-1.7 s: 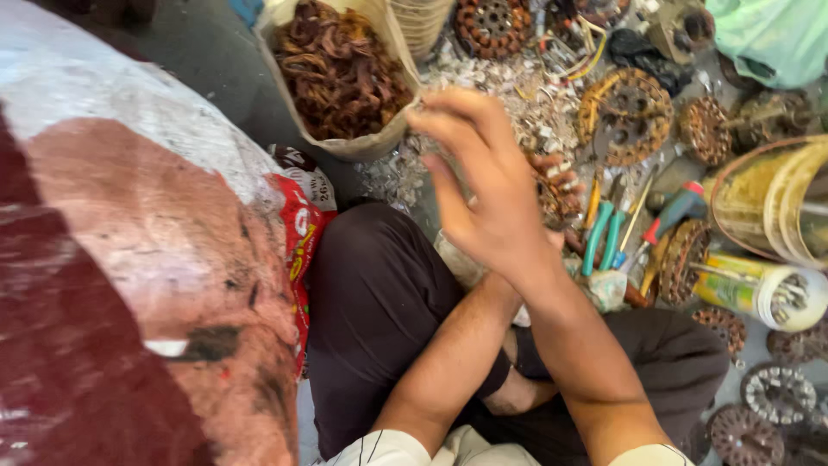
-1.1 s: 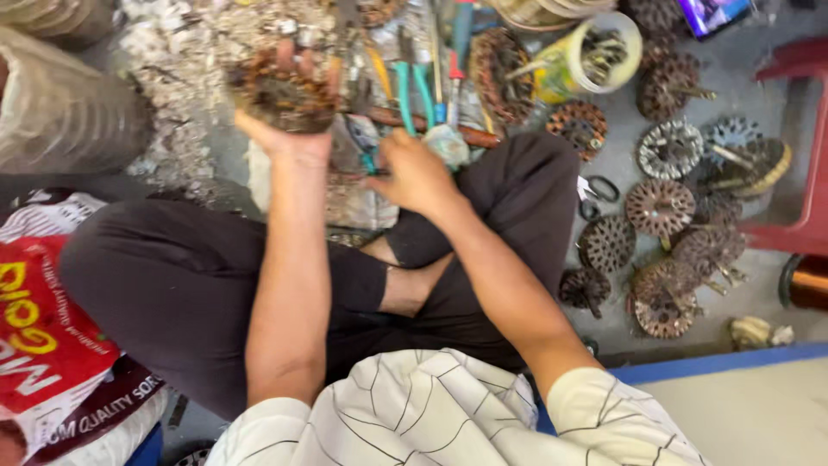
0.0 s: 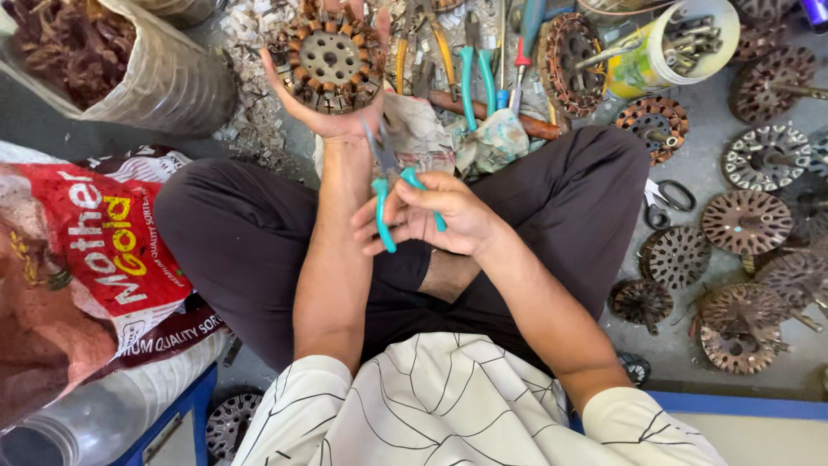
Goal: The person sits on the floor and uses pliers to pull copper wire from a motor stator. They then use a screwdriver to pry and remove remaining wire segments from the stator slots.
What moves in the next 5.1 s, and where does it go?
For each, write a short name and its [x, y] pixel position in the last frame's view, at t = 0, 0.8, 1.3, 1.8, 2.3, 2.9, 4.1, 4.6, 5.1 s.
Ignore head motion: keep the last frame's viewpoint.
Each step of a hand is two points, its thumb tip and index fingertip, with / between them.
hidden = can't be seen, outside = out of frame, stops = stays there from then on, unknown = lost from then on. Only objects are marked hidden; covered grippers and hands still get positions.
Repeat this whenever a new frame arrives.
copper-wound motor stator: [330, 61] [339, 62] [339, 63] [335, 72] [348, 71] [328, 79] [341, 82] [329, 83] [333, 84]
teal-handled needle-nose pliers: [393, 181] [388, 153] [380, 165] [371, 182] [402, 163] [391, 194] [392, 179] [392, 185] [386, 185]
left hand: [260, 55]/[313, 9] [272, 59]/[328, 1] [269, 60]/[324, 6] [291, 59]/[335, 3] [302, 43]/[370, 13] [297, 52]/[325, 1] [308, 42]/[356, 23] [289, 64]/[336, 19] [300, 54]/[339, 20]
right hand: [410, 180]/[398, 216] [390, 162]/[389, 199] [397, 166]/[378, 205] [389, 185]/[384, 224] [406, 172]/[410, 203] [409, 192]/[407, 236] [397, 190]/[396, 221] [410, 190]/[397, 228] [408, 188]/[397, 226]

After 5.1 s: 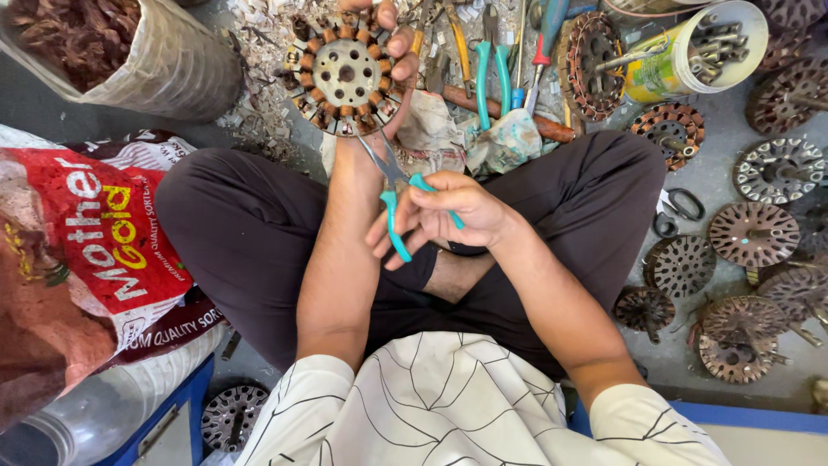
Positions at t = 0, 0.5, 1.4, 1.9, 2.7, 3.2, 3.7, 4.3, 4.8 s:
copper-wound motor stator: [347, 75] [365, 81] [334, 86] [345, 86] [364, 63] [347, 56] [355, 57] [334, 65] [350, 65]
teal-handled needle-nose pliers: [397, 184] [383, 180] [393, 203] [392, 184] [402, 160] [403, 164] [412, 159] [398, 183] [404, 170]
left hand: [313, 41]/[356, 7] [322, 37]/outside [307, 9]/[334, 14] outside/[367, 18] [319, 61]/outside [300, 54]/[333, 4] [294, 33]/[357, 15] [291, 46]/[323, 11] [289, 25]/[346, 2]
right hand: [420, 188]/[406, 227] [399, 187]/[397, 229] [415, 204]/[408, 254] [400, 198]/[402, 228] [414, 164]/[416, 205] [411, 177]/[404, 214] [424, 162]/[429, 201] [419, 183]/[420, 230] [408, 185]/[407, 217]

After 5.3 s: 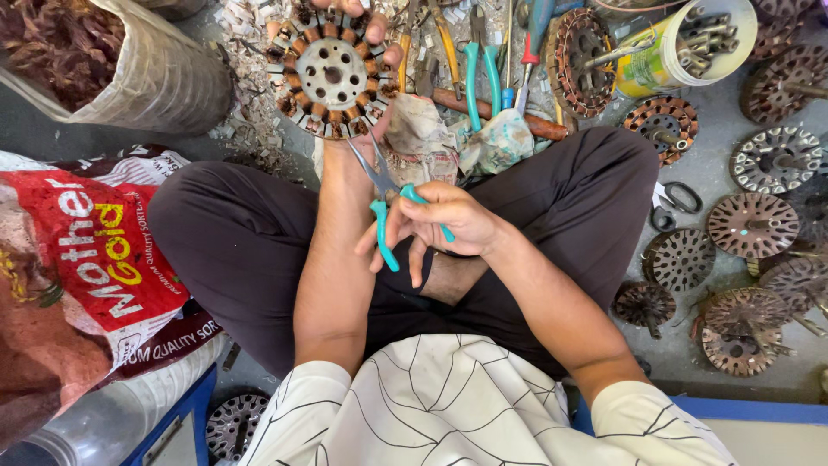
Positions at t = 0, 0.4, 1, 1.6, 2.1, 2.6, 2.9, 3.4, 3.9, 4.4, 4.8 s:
copper-wound motor stator: [333, 75] [336, 77] [334, 76] [337, 81] [347, 98] [380, 112] [287, 126] [257, 150] [253, 165] [333, 140] [344, 119]
teal-handled needle-nose pliers: [388, 194] [384, 178] [386, 174] [405, 157] [516, 32] [486, 42] [488, 24] stops
dirty white cloth with red stripe: [411, 142] [411, 142] [411, 142] [411, 142] [411, 142] [411, 142] [379, 157] [379, 150] [379, 145] [379, 142] [388, 117]
left hand: [280, 44]/[322, 12] [283, 51]/[321, 14] [288, 68]/[318, 13] [287, 65]/[322, 35] [287, 79]/[313, 66] [370, 81]/[349, 92] [257, 92]/[236, 108] [158, 122]/[189, 121] [150, 137]/[181, 134] [266, 90]/[291, 118] [291, 75]/[305, 103]
right hand: [406, 193]/[395, 240] [398, 180]/[401, 218] [396, 176]/[403, 213] [418, 160]/[420, 195] [500, 55]/[510, 58] [457, 113]/[478, 79] [421, 205]/[398, 154] unknown

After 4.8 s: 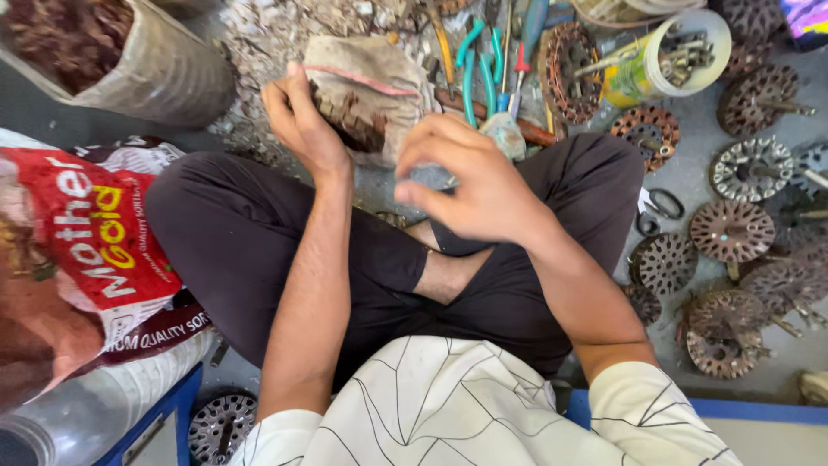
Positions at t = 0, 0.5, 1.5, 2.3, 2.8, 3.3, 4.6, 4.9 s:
copper-wound motor stator: [344, 116] [378, 102] [380, 102] [383, 103] [384, 109] [391, 109] [397, 114] [398, 109]
long blue-handled screwdriver: [503, 91] [503, 91] [500, 79] [561, 49] [535, 46] [488, 40] [448, 71] [454, 68]
left hand: [294, 71]/[306, 99] [365, 65]/[347, 80] [363, 69]/[363, 60] [365, 68]/[364, 64] [364, 71]/[366, 68] [374, 74]/[375, 70] [385, 88]/[387, 82] [387, 87]/[393, 80]
right hand: [410, 202]/[416, 179] [735, 405]/[714, 444] [486, 145]/[491, 92] [556, 59]/[574, 37] [532, 37]/[585, 15] [475, 31]/[517, 6] [425, 84]/[444, 62] [431, 78]/[453, 58]

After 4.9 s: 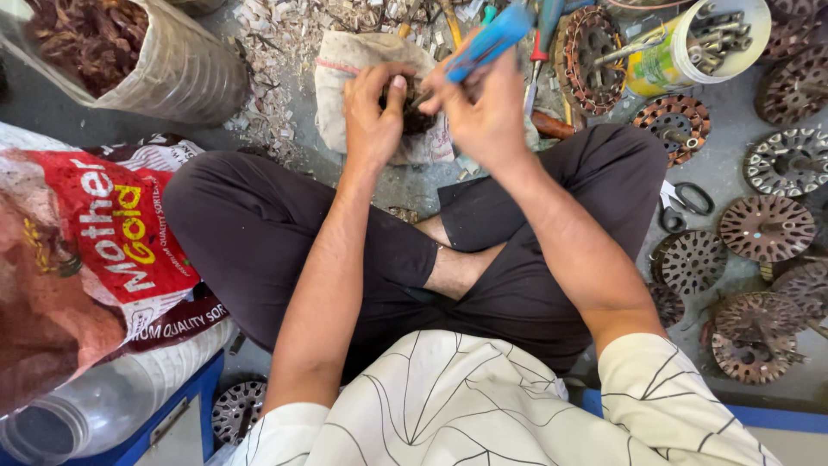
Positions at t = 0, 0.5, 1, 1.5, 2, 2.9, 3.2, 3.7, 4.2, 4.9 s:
copper-wound motor stator: [409, 104] [407, 93] [403, 96] [406, 101] [415, 108] [400, 94] [391, 89] [391, 85] [413, 100] [421, 102]
long blue-handled screwdriver: [463, 62] [429, 132] [574, 62] [517, 62] [489, 48] [554, 87] [579, 75] [469, 67] [529, 74] [519, 74]
left hand: [397, 81]/[404, 74] [397, 71]/[399, 67] [375, 66]/[389, 60] [374, 71]/[388, 55] [399, 83]/[408, 84] [388, 63]/[384, 71] [371, 64]/[371, 72] [336, 66]/[346, 72] [390, 76]/[391, 79] [404, 78]/[414, 70]
right hand: [441, 72]/[463, 51] [416, 131]/[411, 125] [553, 54]/[603, 29] [508, 59]/[543, 42] [486, 26]/[500, 19] [533, 83]/[575, 59] [564, 65]/[608, 47] [452, 74]/[463, 54] [516, 68]/[553, 51] [501, 70]/[537, 56]

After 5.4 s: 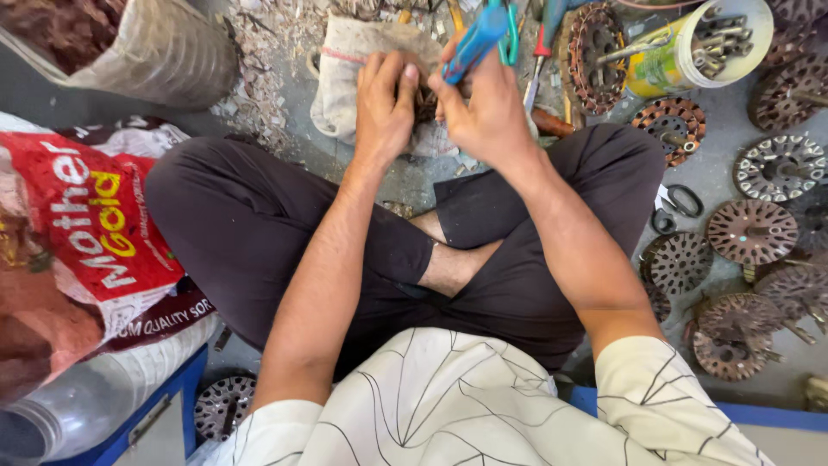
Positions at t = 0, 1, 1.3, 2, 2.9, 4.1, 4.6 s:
long blue-handled screwdriver: [459, 62] [557, 52] [549, 55] [454, 100] [577, 61] [463, 39] [419, 133]
left hand: [413, 69]/[413, 67] [425, 76]/[424, 73] [424, 72]/[423, 70] [419, 66]/[416, 71] [391, 59]/[403, 66] [414, 65]/[413, 70] [406, 54]/[409, 63]
right hand: [438, 76]/[452, 53] [549, 45]/[584, 31] [534, 49]/[568, 39] [438, 105]/[451, 89] [571, 49]/[617, 31] [439, 47]/[455, 28] [423, 131]/[416, 121]

